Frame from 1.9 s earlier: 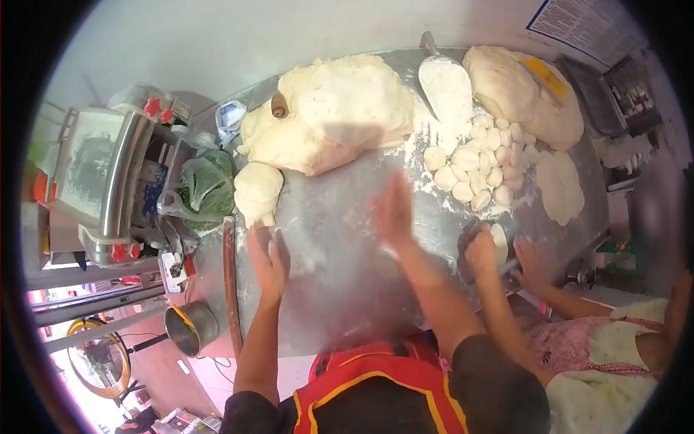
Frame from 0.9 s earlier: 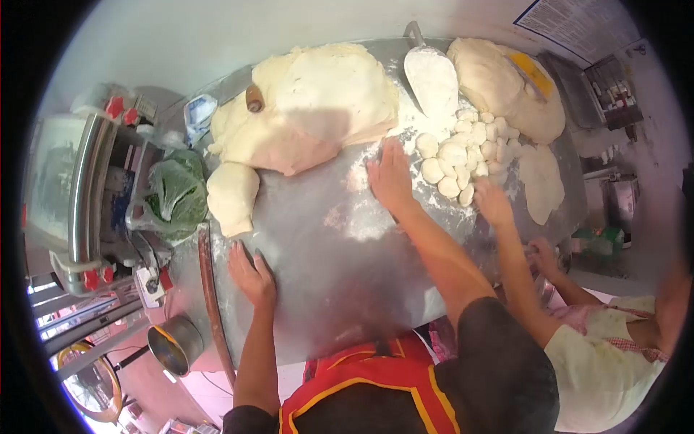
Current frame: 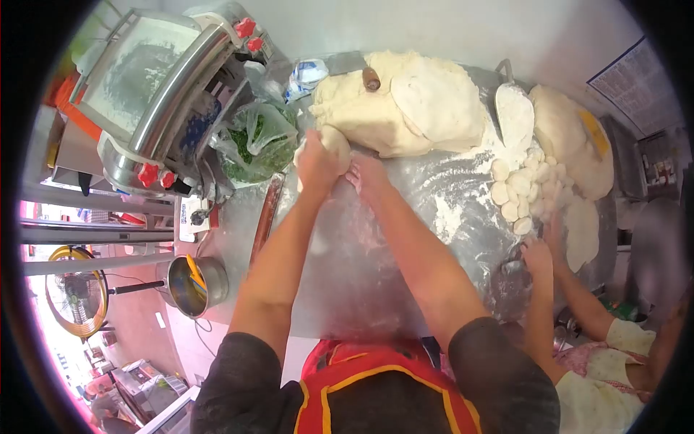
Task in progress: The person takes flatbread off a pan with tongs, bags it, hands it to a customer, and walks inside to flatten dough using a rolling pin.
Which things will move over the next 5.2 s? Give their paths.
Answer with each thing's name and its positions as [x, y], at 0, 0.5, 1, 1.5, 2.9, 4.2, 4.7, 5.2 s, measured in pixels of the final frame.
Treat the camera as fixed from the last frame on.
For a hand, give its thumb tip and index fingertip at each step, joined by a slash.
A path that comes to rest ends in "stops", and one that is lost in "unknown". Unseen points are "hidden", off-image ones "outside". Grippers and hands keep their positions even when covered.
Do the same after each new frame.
long wooden rolling pin: [261, 233] [261, 233] [261, 233] [247, 286] [337, 228] [350, 313] [344, 278] [372, 285]
round piece of flatbread dough: [331, 150] [376, 204] [373, 253] [364, 278] [347, 247] [316, 275] [353, 263] [353, 263]
left hand: [340, 148]/[319, 142] [378, 232]/[375, 210] [372, 265]/[368, 239] [259, 317]/[242, 298] [290, 203]/[278, 186] [296, 325]/[295, 312] [303, 269]/[290, 246] [302, 284]/[293, 259]
right hand: [352, 155]/[349, 156] [379, 219]/[387, 200] [367, 261]/[377, 237] [356, 279]/[362, 255] [403, 187]/[413, 163] [299, 260]/[302, 251] [405, 262]/[416, 240] [401, 279]/[416, 255]

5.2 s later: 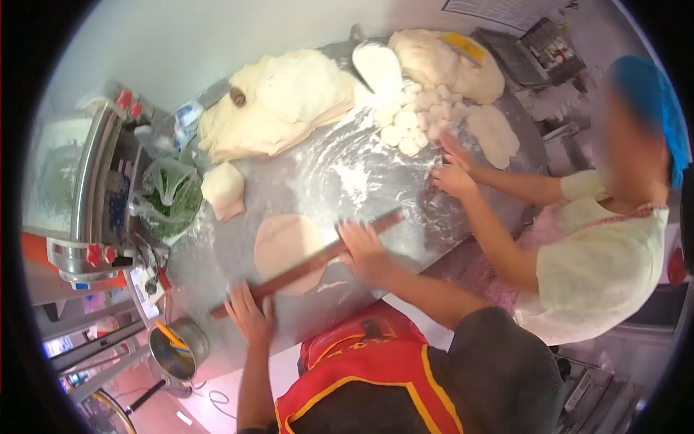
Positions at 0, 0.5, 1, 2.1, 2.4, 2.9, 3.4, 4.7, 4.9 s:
long wooden rolling pin: [311, 264] [320, 287] [307, 278] [315, 309] [316, 320] [331, 329] [311, 261] [336, 319] [338, 317]
round piece of flatbread dough: [291, 253] [277, 277] [307, 264] [294, 249] [269, 194] [319, 280] [318, 269] [319, 270] [298, 295]
left hand: [259, 298]/[240, 279] [280, 332]/[274, 323] [271, 298]/[251, 281] [290, 339]/[283, 331] [291, 344]/[284, 336] [299, 350]/[294, 342] [260, 268]/[237, 252] [305, 357]/[295, 350] [307, 358]/[297, 349]
right hand: [336, 247]/[337, 220] [265, 247]/[266, 241] [352, 254]/[352, 228] [289, 227]/[285, 215] [281, 214]/[275, 209] [364, 282]/[353, 277] [356, 214]/[356, 188] [298, 259]/[294, 245] [271, 293]/[264, 286]

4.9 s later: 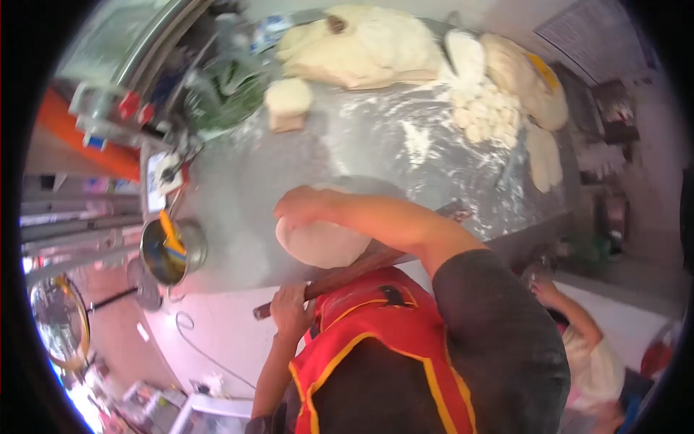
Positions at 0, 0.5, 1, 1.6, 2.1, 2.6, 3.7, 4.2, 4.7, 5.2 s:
long wooden rolling pin: [360, 266] [356, 233] [352, 171] [358, 242] [291, 225] [341, 235] [405, 207] [347, 241] [449, 163] [480, 159]
round piece of flatbread dough: [322, 233] [361, 198] stops
left hand: [312, 299]/[306, 286] [313, 257]/[301, 237] [303, 152]/[284, 128] [313, 265]/[300, 247] [291, 314]/[282, 314] [332, 314]/[319, 316] [410, 176]/[400, 150] [324, 234]/[320, 207] [342, 182]/[327, 173] [366, 182]/[342, 175]
right hand: [298, 219]/[292, 210] [420, 222]/[424, 200] [405, 145]/[413, 121] [422, 233]/[417, 212] [269, 189]/[253, 169] [319, 203]/[302, 180] [456, 276]/[460, 268] [394, 302]/[403, 293] [474, 225]/[483, 217] [402, 181]/[400, 169]

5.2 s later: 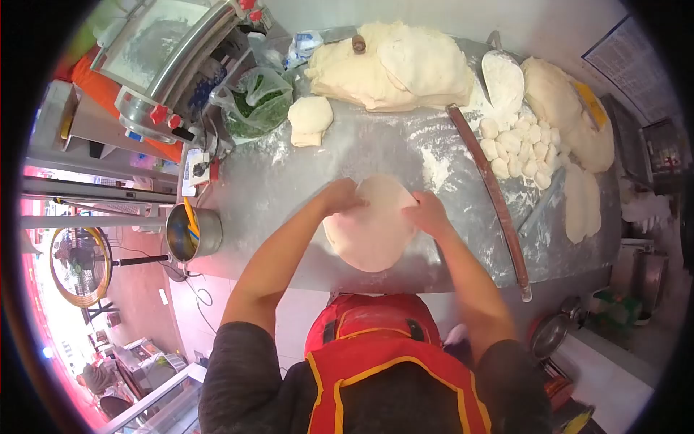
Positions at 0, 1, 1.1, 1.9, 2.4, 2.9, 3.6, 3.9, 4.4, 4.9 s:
long wooden rolling pin: [497, 197] [494, 198] [495, 198] [374, 253] [403, 256] [382, 252] [347, 279] [329, 229] [372, 266] [379, 271]
round piece of flatbread dough: [371, 221] [381, 230] [381, 229] [390, 224] stops
left hand: [368, 206]/[350, 196] [377, 230]/[370, 200] [394, 211]/[382, 181] [371, 239]/[373, 207] [427, 242]/[435, 210] [383, 237]/[386, 207] [295, 306]/[288, 301] [289, 302]/[279, 299] [332, 329]/[323, 327] [369, 343]/[363, 344]
right hand: [407, 211]/[409, 198] [489, 229]/[501, 213] [499, 230]/[515, 217] [392, 314]/[393, 306] [403, 335]/[410, 326] [392, 334]/[402, 321] [394, 270]/[396, 246] [321, 184]/[318, 158] [379, 231]/[373, 207] [376, 251]/[361, 232]

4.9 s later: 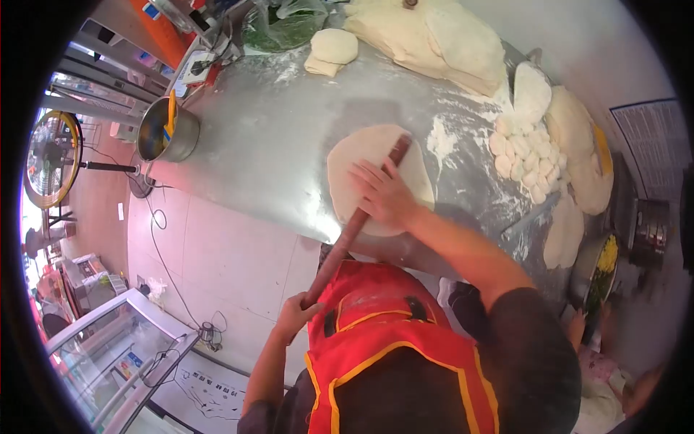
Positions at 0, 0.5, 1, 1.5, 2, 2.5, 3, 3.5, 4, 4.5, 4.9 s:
long wooden rolling pin: [356, 222] [303, 194] [394, 219] [391, 183] [376, 180] [358, 211] [281, 134] [321, 84] stops
round piece of flatbread dough: [380, 179] [380, 179] [380, 179] [380, 179] [380, 179] [380, 179] [378, 177] [299, 202] outside [466, 43] [466, 43]
left hand: [319, 303]/[312, 303] [288, 289]/[280, 293] [341, 297]/[330, 295] [319, 161]/[313, 134] [312, 157]/[308, 128] [272, 238]/[271, 225] [264, 195]/[256, 174] [324, 198]/[324, 188] [438, 6]/outside [332, 33]/[324, 29] [334, 45]/[312, 42]
right hand: [358, 201]/[350, 174] [304, 174]/[291, 148] [426, 207]/[415, 185] [455, 215]/[467, 193] [444, 221]/[459, 198] [436, 207]/[438, 184] [413, 171]/[427, 166] [409, 159]/[432, 139] [412, 182]/[422, 153] [446, 123]/[463, 106] [362, 48]/[369, 39]

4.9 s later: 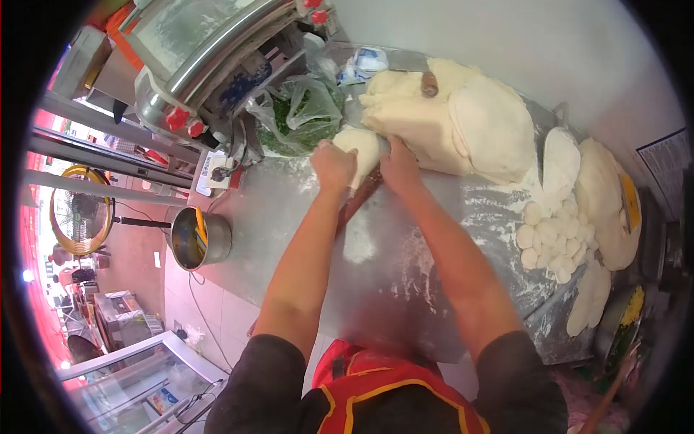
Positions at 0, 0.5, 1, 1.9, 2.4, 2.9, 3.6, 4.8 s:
long wooden rolling pin: [342, 219] [342, 219] [342, 219] [314, 266] [346, 306] [387, 284] [390, 300] [357, 343]
round piece of flatbread dough: [357, 153] [379, 171] [431, 277] [422, 289] [404, 293] [407, 281] [407, 281] [366, 286]
left hand: [354, 150]/[331, 146] [371, 174]/[365, 165] [423, 266]/[419, 247] [306, 284]/[292, 268] [318, 321]/[312, 307] [347, 266]/[330, 241] [341, 274]/[327, 248] [330, 335]/[327, 325]
right hand: [384, 155]/[390, 140] [396, 178]/[402, 164] [441, 278]/[456, 263] [415, 302]/[424, 277] [404, 302]/[418, 273] [468, 270]/[482, 249] [465, 287]/[476, 265] [372, 267]/[380, 254]

